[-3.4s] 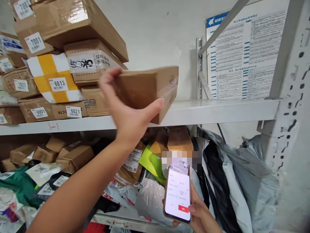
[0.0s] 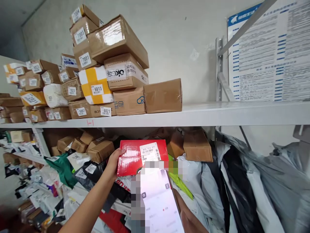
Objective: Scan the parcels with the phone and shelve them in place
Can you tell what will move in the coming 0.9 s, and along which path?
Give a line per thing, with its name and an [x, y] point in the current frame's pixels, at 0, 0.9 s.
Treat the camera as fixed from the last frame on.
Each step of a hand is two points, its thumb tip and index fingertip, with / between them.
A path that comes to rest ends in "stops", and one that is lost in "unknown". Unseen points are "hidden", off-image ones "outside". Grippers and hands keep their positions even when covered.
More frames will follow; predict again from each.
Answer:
smartphone: [159, 202] [168, 215]
right hand: [181, 209]/[160, 185] outside/[161, 188]

